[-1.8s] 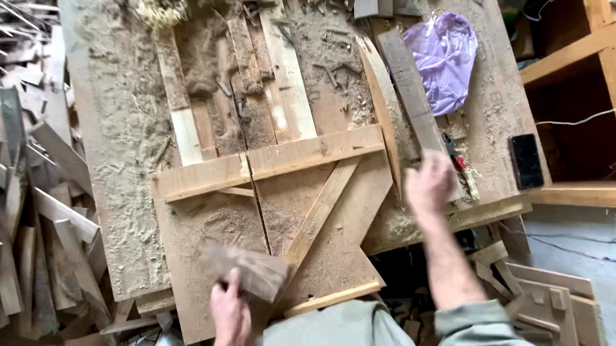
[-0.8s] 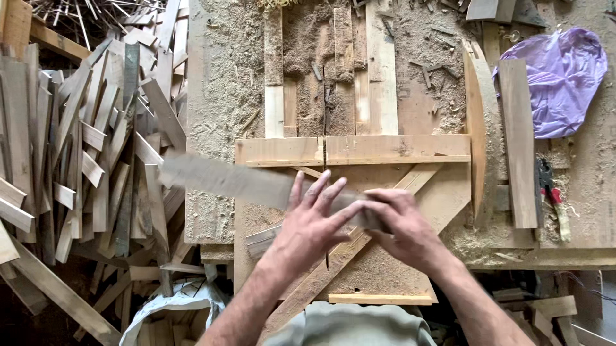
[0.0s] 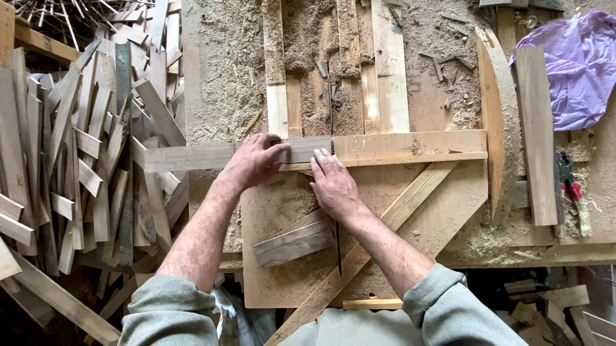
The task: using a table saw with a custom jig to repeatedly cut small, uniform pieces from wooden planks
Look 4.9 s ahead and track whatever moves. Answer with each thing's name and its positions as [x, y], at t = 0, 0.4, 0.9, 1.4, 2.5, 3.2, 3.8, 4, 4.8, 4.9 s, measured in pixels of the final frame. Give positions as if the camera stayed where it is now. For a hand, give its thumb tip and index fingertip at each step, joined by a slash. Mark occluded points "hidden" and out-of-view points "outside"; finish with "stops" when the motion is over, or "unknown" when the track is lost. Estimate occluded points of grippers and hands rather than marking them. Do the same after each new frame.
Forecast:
wooden crosscut sled jig: [358, 216] [358, 216] [359, 215] [360, 212] [359, 173] [354, 231] [354, 231] [357, 234] [360, 190] [361, 216]
long grey-brown plank: [238, 155] [239, 157] [240, 156] [244, 156] [239, 110] [271, 167] [317, 163] [313, 165] [314, 122] [278, 149]
left hand: [278, 166]/[286, 149] [301, 182]/[306, 148] [303, 180]/[309, 146] [309, 176]/[314, 144] [303, 140]/[315, 100] [342, 185]/[346, 161] [375, 180]/[380, 162] [304, 195]/[301, 160] [286, 151]/[295, 123] [290, 171]/[295, 147]
right hand: [312, 183]/[311, 160] [324, 186]/[320, 163] [355, 183]/[353, 163] [335, 181]/[334, 159] [382, 122]/[384, 114] [425, 198]/[421, 192] [382, 178]/[378, 146] [376, 181]/[371, 152] [372, 127]/[374, 99] [378, 140]/[380, 131]

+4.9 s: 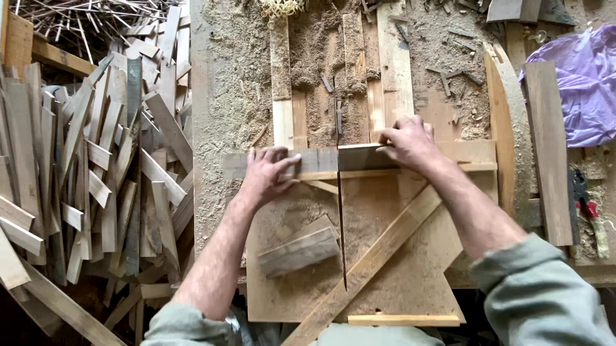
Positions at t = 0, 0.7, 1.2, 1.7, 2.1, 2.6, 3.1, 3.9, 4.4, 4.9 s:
wooden crosscut sled jig: [366, 231] [358, 242] [364, 220] [364, 183] [371, 236] [362, 246] stops
long grey-brown plank: [281, 162] [355, 170] [350, 151] [348, 109] [372, 155] [297, 266] hidden hidden hidden hidden
stack of short cut wood pieces: [299, 250] [299, 250] [299, 250] [299, 250] [299, 250] [299, 250] outside outside outside outside
short rectangular wood piece: [373, 157] [334, 295] [334, 295] [334, 295] [334, 295] [334, 295] hidden hidden hidden hidden
small square wood offcut: hidden hidden hidden hidden [321, 163] [298, 333] [308, 316] hidden hidden hidden
left hand: [293, 185]/[298, 160] [370, 183]/[375, 169] [301, 182]/[304, 160] [300, 138]/[303, 122] [312, 155]/[313, 153] [292, 335]/[291, 321] [299, 314]/[298, 311] outside outside outside
right hand: [383, 154]/[384, 144] [408, 218]/[408, 201] [380, 170]/[370, 141] [379, 128]/[369, 101] [390, 158]/[391, 149] [318, 272]/[299, 243] [334, 310]/[340, 278] outside outside outside

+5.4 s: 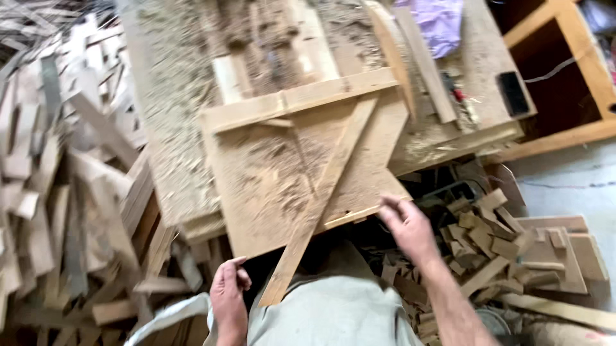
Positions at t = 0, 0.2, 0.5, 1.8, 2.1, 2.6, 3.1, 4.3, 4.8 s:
wooden crosscut sled jig: [303, 168] [303, 168] [303, 168] [303, 168] [303, 168] [316, 155] [308, 127] [312, 162] [316, 163]
tapered light brown plank: [425, 64] [425, 64] [420, 72] [234, 148] [199, 128] [207, 127] [200, 98] [263, 125] [271, 121]
left hand: [228, 264]/[244, 259] [252, 240]/[263, 236] [302, 221]/[306, 214] [261, 147]/[261, 125] [225, 132]/[226, 107] [257, 132]/[260, 104] [246, 103]/[250, 74] [314, 121]/[313, 101] [305, 122]/[302, 96]
right hand: [382, 210]/[380, 197] [447, 154]/[447, 148] [449, 124]/[448, 124] [322, 112]/[320, 104] [282, 117]/[281, 105] [296, 120]/[294, 105] [313, 85]/[313, 77] [377, 110]/[376, 100] [321, 116]/[310, 83]

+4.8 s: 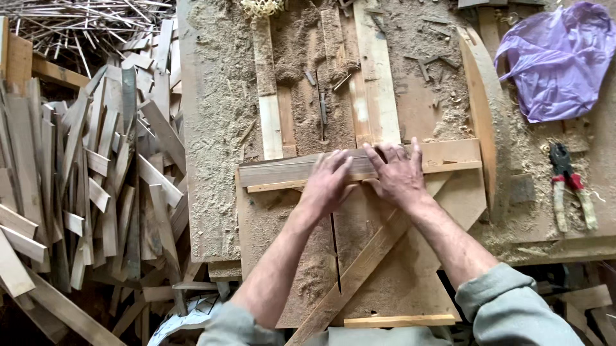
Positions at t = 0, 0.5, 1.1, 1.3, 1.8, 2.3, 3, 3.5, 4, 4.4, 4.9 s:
wooden crosscut sled jig: [356, 231] [356, 187] [362, 243] [282, 231] stops
tapered light brown plank: [318, 168] [320, 118] [298, 177] [310, 195] [423, 315] hidden hidden hidden hidden hidden hidden
short light brown wood piece: hidden hidden [364, 158] [349, 187] [466, 290] outside outside hidden hidden hidden hidden
plank with dark stained end: hidden hidden hidden hidden hidden hidden [114, 332] [140, 266] [134, 227] [61, 201] [76, 226]
left hand: [351, 188]/[352, 160] [285, 147]/[290, 123] [286, 180]/[286, 169] [304, 205]/[306, 199] [379, 319]/[378, 313] outside outside [199, 267]/[196, 266] [178, 243]/[155, 235] [108, 209]/[75, 207] [164, 251]/[142, 246]
right hand: [372, 182]/[366, 144] [370, 120]/[359, 104] [375, 158]/[377, 153] [374, 193]/[373, 187] [500, 321]/[492, 310] outside outside unknown

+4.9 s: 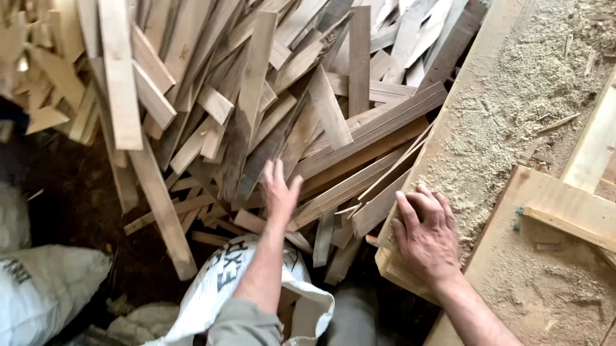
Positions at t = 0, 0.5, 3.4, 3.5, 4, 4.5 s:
plank with dark stained end: [250, 101] [250, 101] [285, 166] [286, 166] [293, 171] [308, 204]
bundle of long planks: hidden hidden [264, 159] [268, 158] [278, 168] [295, 202]
left hand: [302, 180]/[280, 160] [290, 238]/[271, 222] [286, 123]/[278, 133] [289, 129]/[282, 138] [267, 152]/[272, 164] [286, 216]/[286, 230]
right hand: [393, 221]/[400, 193] [388, 218]/[399, 189] [380, 219]/[386, 189] [382, 215]/[384, 184] [265, 150]/[299, 146] [312, 216]/[325, 196]

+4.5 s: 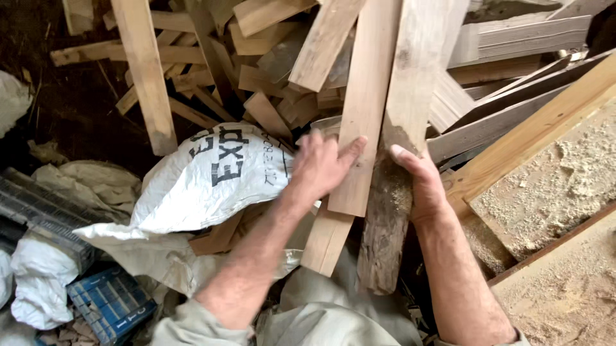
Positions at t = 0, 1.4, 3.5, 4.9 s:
plank with dark stained end: [404, 135] [472, 319] hidden hidden
bundle of long planks: [371, 120] [448, 273] hidden hidden
left hand: [364, 140]/[336, 149] [481, 306]/[414, 213] outside outside
right hand: [394, 150]/[406, 125] outside/[459, 337] outside outside/[386, 9]

